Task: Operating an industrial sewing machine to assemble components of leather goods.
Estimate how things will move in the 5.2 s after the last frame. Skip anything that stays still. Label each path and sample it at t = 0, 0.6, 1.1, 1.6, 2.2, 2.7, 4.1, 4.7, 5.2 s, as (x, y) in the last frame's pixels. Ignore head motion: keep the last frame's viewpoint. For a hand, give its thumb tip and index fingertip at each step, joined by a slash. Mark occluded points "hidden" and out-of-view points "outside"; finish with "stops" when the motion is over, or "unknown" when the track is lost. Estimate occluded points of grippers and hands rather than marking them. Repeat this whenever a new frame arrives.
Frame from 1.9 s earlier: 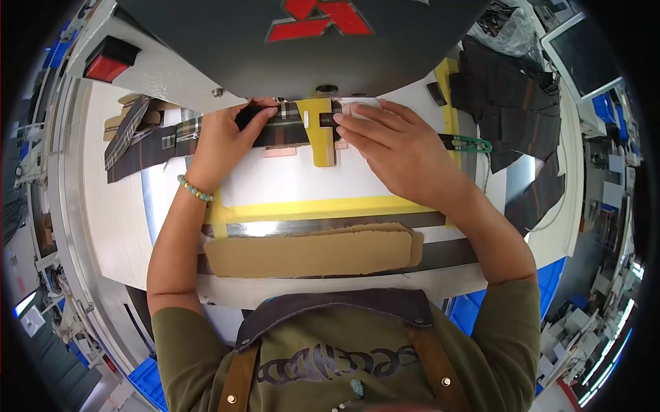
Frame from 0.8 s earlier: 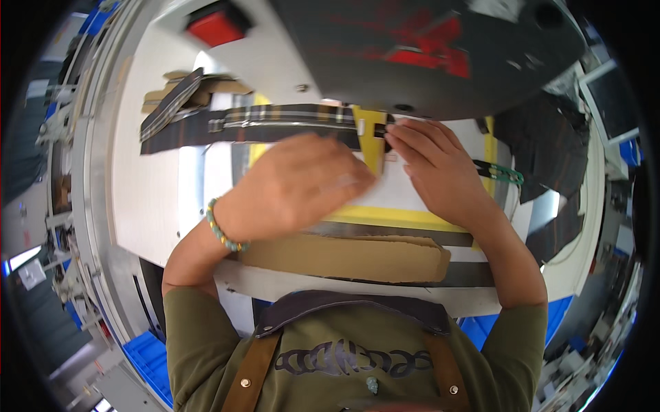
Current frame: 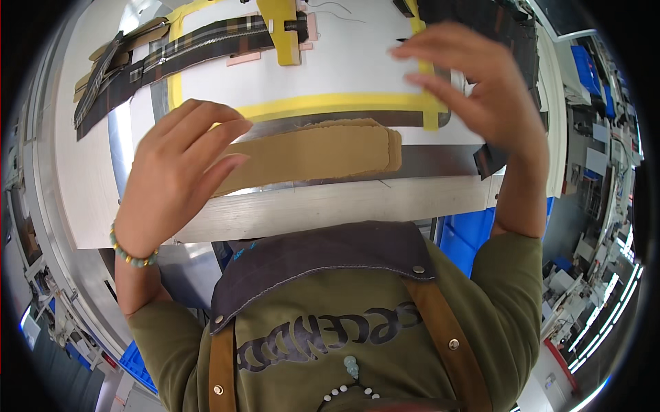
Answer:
small dark fabric loop: (403, 7) (403, 7) (407, 9) (325, 95) (285, 112) (289, 106) (282, 102) (257, 96) (259, 103)
handful of dark fabric loops: hidden hidden hidden hidden hidden outside (331, 11) (390, 27) (390, 27)
dark plaid fabric piece: (489, 160) (489, 160) (489, 160) (489, 160) (489, 160) (489, 160) (489, 160) (518, 152) (520, 124)
pile of dark plaid fabric pieces: (495, 26) (495, 26) (495, 26) (495, 26) (495, 26) (495, 26) (495, 26) (495, 26) (508, 54)
left hand: (232, 163)/(241, 128) (269, 166)/(263, 131) (292, 141)/(297, 108) (312, 109)/(319, 87) (275, 119)/(280, 111) (275, 114)/(282, 104) (261, 111)/(273, 101) (242, 102)/(254, 92) (244, 111)/(257, 101)
right hand: (420, 73)/(399, 44) (357, 154)/(348, 131) (416, 21)/(413, 13) (359, 93)/(341, 88) outside outside (342, 49)/(330, 16) (517, 119)/(543, 88) (469, 64)/(487, 32)

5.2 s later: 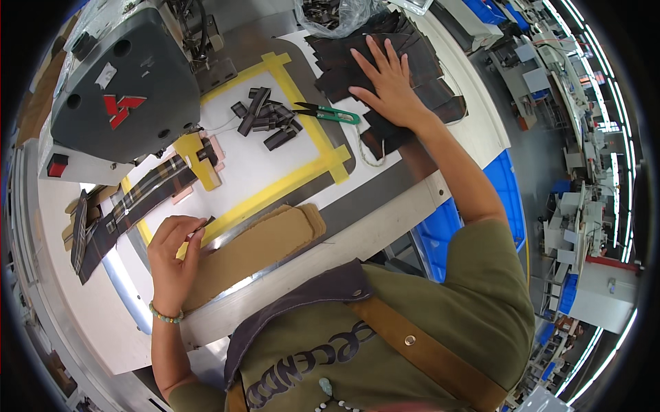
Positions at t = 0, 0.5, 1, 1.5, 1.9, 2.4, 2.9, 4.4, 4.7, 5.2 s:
small dark fabric loop: (205, 222) (207, 218) (211, 222) (206, 213) (203, 211) (198, 189) (213, 182) (212, 181) (217, 181) (213, 176)
dark plaid fabric piece: (418, 115) (408, 109) (403, 109) (477, 23) (378, 22) hidden hidden hidden hidden hidden
left hand: (198, 233)/(203, 223) (199, 228)/(203, 218) (201, 231)/(206, 221) (195, 224)/(200, 213) (191, 221)/(196, 206) (191, 202)/(187, 195) (206, 195)/(203, 190) (216, 186)/(215, 183) (214, 185)/(215, 183) (200, 178)/(208, 176)
right hand: (351, 95)/(350, 55) (414, 93)/(406, 66) (428, 125)/(427, 116) (492, 30)/(485, 22) (396, 30)/(378, 16) (340, 59)/(329, 32) (225, 187)/(215, 176) (221, 179)/(217, 171) (221, 176)/(222, 173) (220, 168)/(221, 174)

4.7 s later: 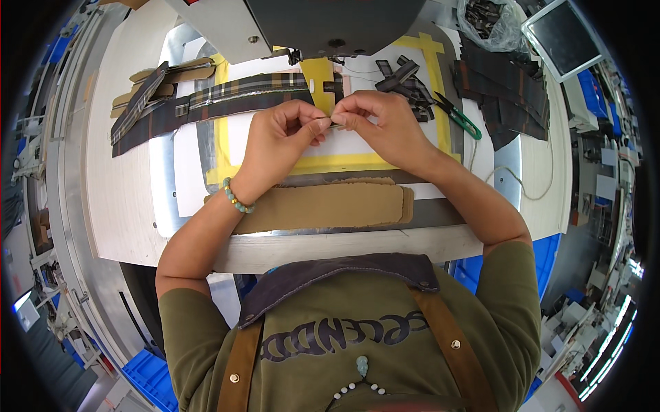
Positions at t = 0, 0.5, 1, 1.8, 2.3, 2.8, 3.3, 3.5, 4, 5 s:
small dark fabric loop: (330, 121) (329, 114) (330, 120) (331, 117) (327, 86) (325, 87) (331, 86) (329, 87) (325, 87) (331, 87)
left hand: (326, 123)/(326, 121) (316, 109)/(323, 112) (335, 127)/(335, 132) (320, 113)/(329, 116) (304, 106)/(310, 90) (315, 124)/(321, 91) (316, 127)/(325, 91) (313, 126)/(324, 90) (321, 129)/(322, 91) (316, 132)/(325, 93)
right hand: (338, 119)/(337, 116) (344, 110)/(336, 116) (340, 117)/(343, 122) (346, 121)/(343, 115) (353, 92)/(348, 90) (345, 101)/(344, 93) (363, 113)/(349, 92) (357, 117)/(341, 97) stops

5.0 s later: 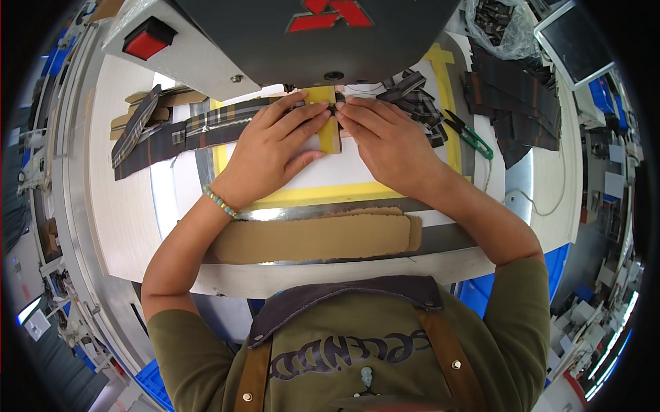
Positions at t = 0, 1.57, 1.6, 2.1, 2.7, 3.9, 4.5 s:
long plaid fabric strip: (209, 129) (209, 129) (209, 129) (209, 129) (209, 129) (190, 141) (333, 190)
left hand: (319, 157)/(326, 115) (327, 133)/(332, 91) (327, 133)/(333, 91) (328, 127)/(327, 91) (326, 150)/(330, 114) (159, 168)/(167, 108) (316, 231)/(332, 204)
right hand: (358, 139)/(344, 118) (376, 115)/(367, 86) (375, 115)/(367, 86) (376, 108)/(366, 81) (373, 133)/(367, 104) (337, 265)/(315, 237) (418, 225)/(418, 221)

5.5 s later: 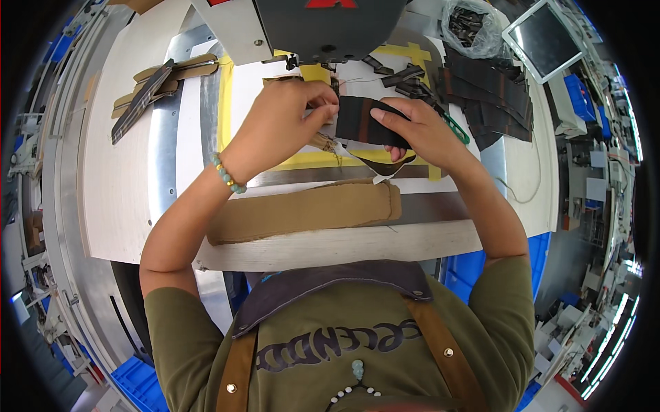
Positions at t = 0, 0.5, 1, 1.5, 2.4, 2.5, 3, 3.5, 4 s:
long plaid fabric strip: (361, 160) (349, 156) (350, 150) (352, 149) (341, 149) (339, 149) (333, 150) (336, 151) (338, 149)
left hand: (332, 112)/(324, 107) (329, 144)/(311, 138) (335, 130)/(329, 99) (337, 127)/(329, 96) (338, 133)/(330, 99) (336, 133)/(329, 98) (324, 136)/(322, 102) (327, 137)/(329, 94) (329, 139)/(328, 92)
right hand: (376, 113)/(370, 125) (368, 90)/(374, 99) (359, 85)/(370, 89) (357, 86)/(372, 92) (367, 115)/(344, 109) (366, 116)/(344, 109) (365, 117)/(344, 110) (369, 117)/(340, 110) (367, 114)/(343, 105)

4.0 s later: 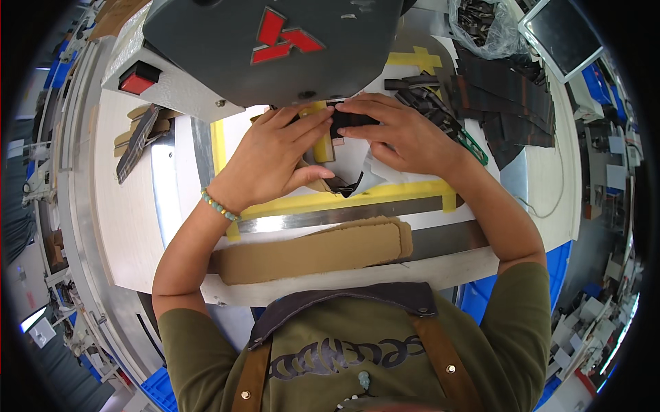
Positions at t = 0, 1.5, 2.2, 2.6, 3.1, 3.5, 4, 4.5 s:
long plaid fabric strip: (342, 186) (318, 149) (317, 165) (329, 190) (329, 190) (329, 190) (327, 191) (324, 183)
left hand: (331, 178)/(326, 121) (294, 124)/(297, 101) (292, 136)/(297, 113) (306, 158)/(308, 129) (305, 158)/(308, 129) (305, 157)/(309, 130) (304, 159)/(307, 129) (304, 151)/(308, 124)
right hand: (373, 140)/(345, 134) (362, 109)/(340, 104) (367, 125)/(341, 114) (387, 104)/(373, 88) (369, 126)/(344, 111) (375, 129)/(346, 111) (371, 128)/(345, 111) (371, 124)/(346, 106)

